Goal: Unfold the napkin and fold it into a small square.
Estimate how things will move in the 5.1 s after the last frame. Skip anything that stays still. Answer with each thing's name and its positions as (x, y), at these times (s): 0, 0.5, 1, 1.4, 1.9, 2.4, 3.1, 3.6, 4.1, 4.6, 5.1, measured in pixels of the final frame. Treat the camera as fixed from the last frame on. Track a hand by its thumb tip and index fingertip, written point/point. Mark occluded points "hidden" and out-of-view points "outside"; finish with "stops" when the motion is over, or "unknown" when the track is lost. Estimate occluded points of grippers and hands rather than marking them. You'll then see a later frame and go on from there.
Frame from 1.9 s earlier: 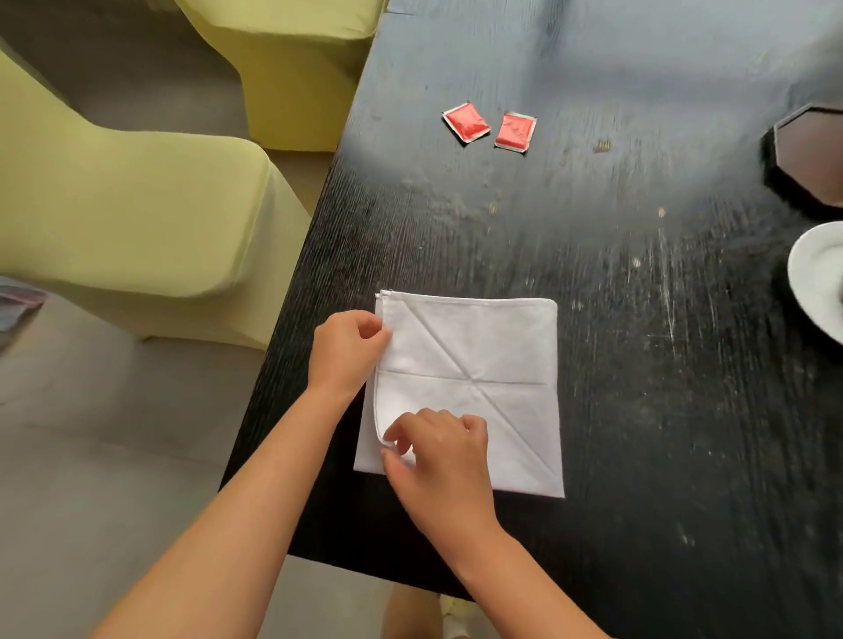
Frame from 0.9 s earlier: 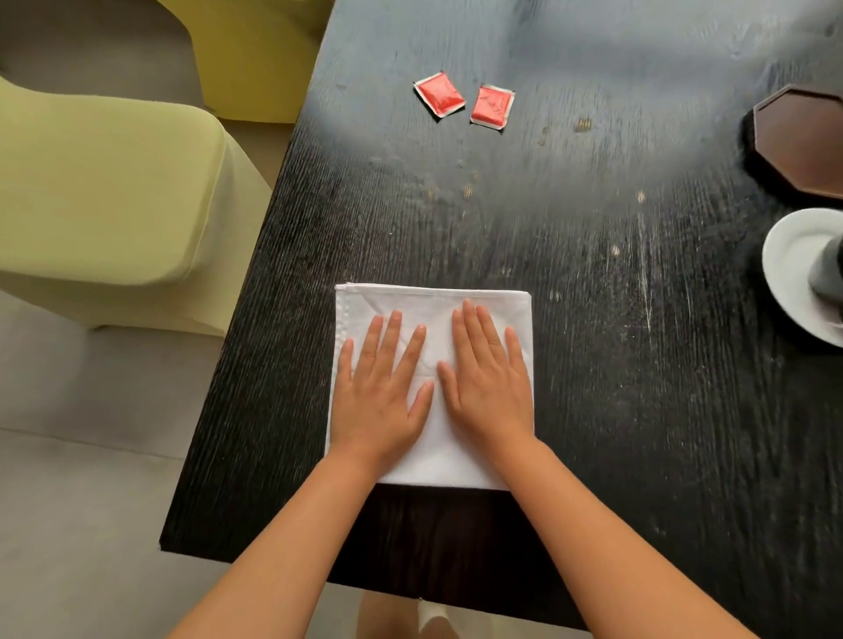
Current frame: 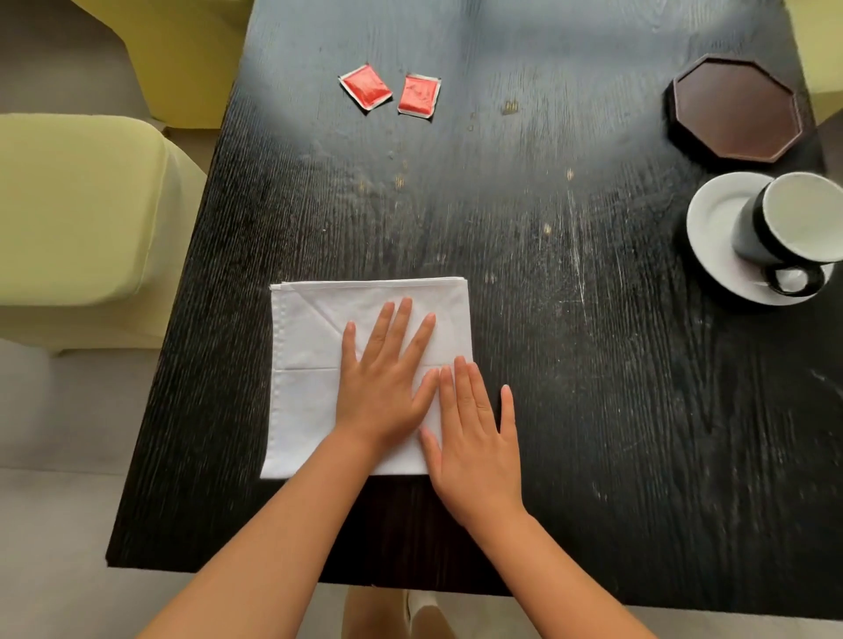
white cloth napkin: (369, 375) (374, 376) (373, 380) (373, 378) (372, 375) (366, 405) (363, 465) (370, 429) stops
left hand: (433, 369)/(427, 317) (369, 422)/(354, 356) (326, 493)/(311, 423) (283, 473)/(284, 458) (272, 475)/(291, 449) (273, 485)/(278, 465) (252, 466)/(258, 456) (275, 376)/(278, 371) (355, 437)/(348, 384) (335, 445)/(317, 382) (295, 441)/(280, 384)
right hand: (428, 424)/(451, 373) (427, 426)/(453, 372) (422, 429)/(445, 368) (467, 467)/(470, 440) (478, 447)/(470, 440) (479, 463)/(473, 457) (472, 430)/(467, 436) (459, 371)/(456, 367) (381, 434)/(381, 378) (401, 421)/(420, 363) (441, 403)/(466, 349)

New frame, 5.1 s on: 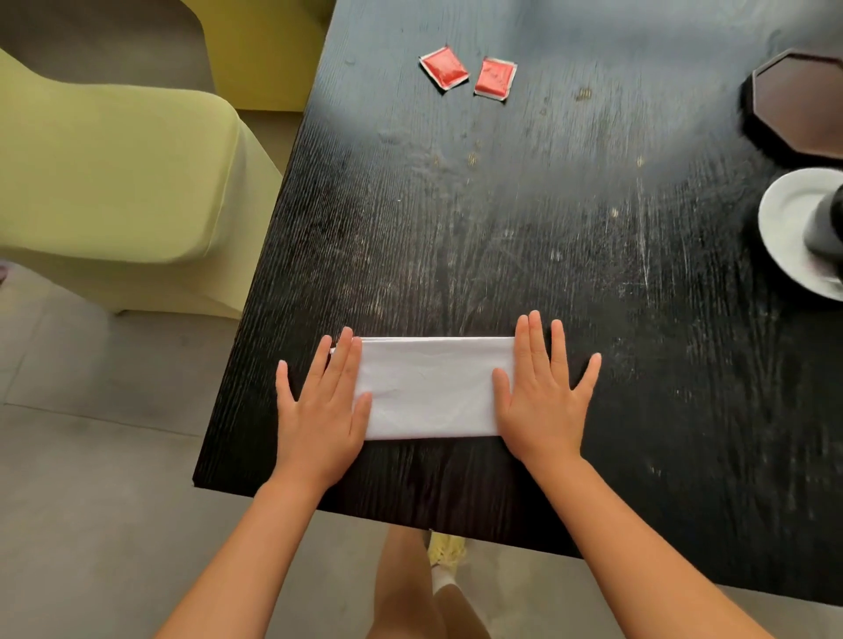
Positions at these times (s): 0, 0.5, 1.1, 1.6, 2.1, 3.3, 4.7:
white cloth napkin: (435, 387) (431, 389) (431, 392) (393, 393) (366, 390) (373, 391) (437, 380)
left hand: (365, 391)/(351, 339) (481, 398)/(453, 337) (485, 411)/(449, 347) (370, 373)/(425, 374) (351, 398)/(365, 371) (365, 409)/(359, 351) (379, 384)/(388, 356)
right hand: (502, 369)/(528, 321) (534, 401)/(549, 370) (523, 390)/(522, 398) (444, 402)/(442, 410) (393, 410)/(399, 345) (390, 407)/(402, 350) (510, 376)/(513, 370)

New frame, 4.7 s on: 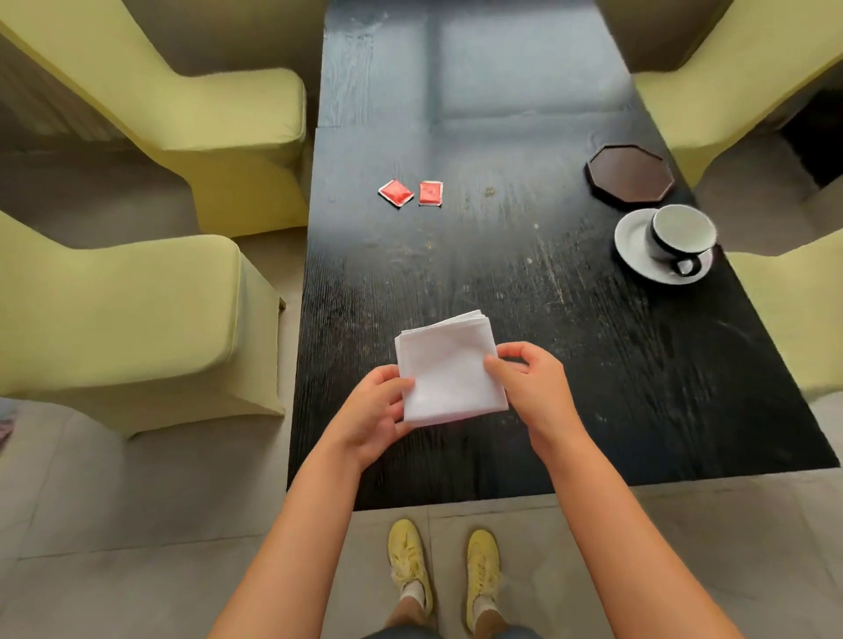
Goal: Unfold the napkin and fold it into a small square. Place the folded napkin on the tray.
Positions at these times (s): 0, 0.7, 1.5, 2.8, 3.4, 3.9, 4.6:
white cloth napkin: (449, 369) (800, 311) outside (625, 151) (617, 158) stops
left hand: (416, 386)/(416, 370) (721, 299)/(731, 272) (831, 268)/outside (610, 165)/(602, 138) (605, 171)/(594, 148) (650, 129)/(630, 132) (562, 160)/(531, 144)
right hand: (486, 359)/(486, 354) outside outside (652, 157)/(640, 137) (647, 161)/(637, 152) (673, 133)/(668, 137) (605, 150)/(591, 123)

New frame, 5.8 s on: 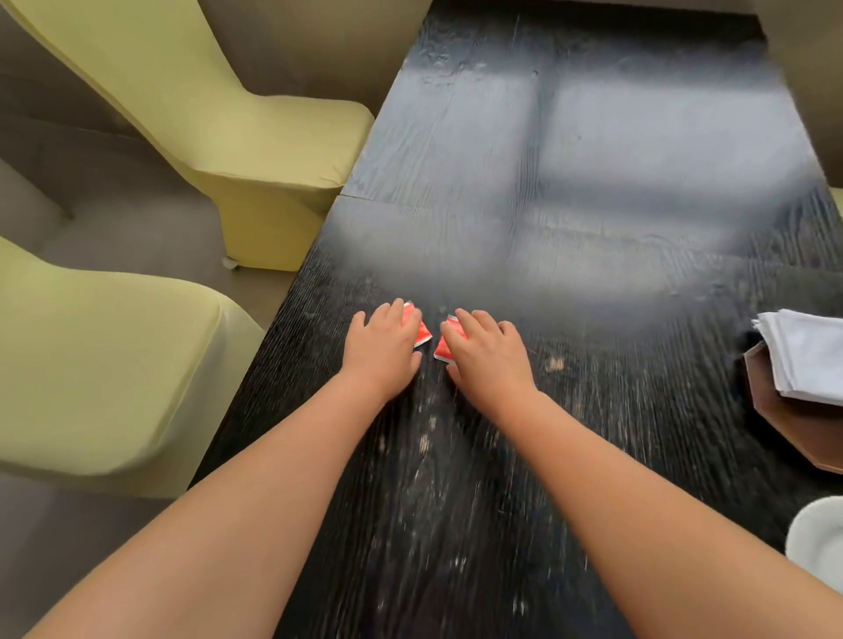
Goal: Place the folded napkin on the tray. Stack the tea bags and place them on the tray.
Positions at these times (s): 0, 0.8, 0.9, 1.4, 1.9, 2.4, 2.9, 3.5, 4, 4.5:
red tea bag packet: (414, 327) (413, 388) (414, 389) (418, 408) (462, 476) (493, 499) hidden hidden hidden hidden
red tea bag packet: (449, 341) (458, 406) (472, 424) (493, 470) (505, 480) (547, 519) (683, 611) outside outside (835, 431)
left hand: (419, 347)/(413, 301) (410, 386)/(404, 379) (422, 420)/(411, 382) (412, 427)/(414, 413) (462, 477)/(474, 479) (522, 535)/(527, 516) (642, 612)/(677, 607) outside outside (811, 426)/(817, 422)
right hand: (455, 355)/(450, 322) (476, 431)/(476, 421) (473, 444)/(472, 435) (502, 473)/(501, 479) (545, 471)/(530, 473) (595, 526)/(597, 493) (748, 621)/(756, 637) outside outside outside

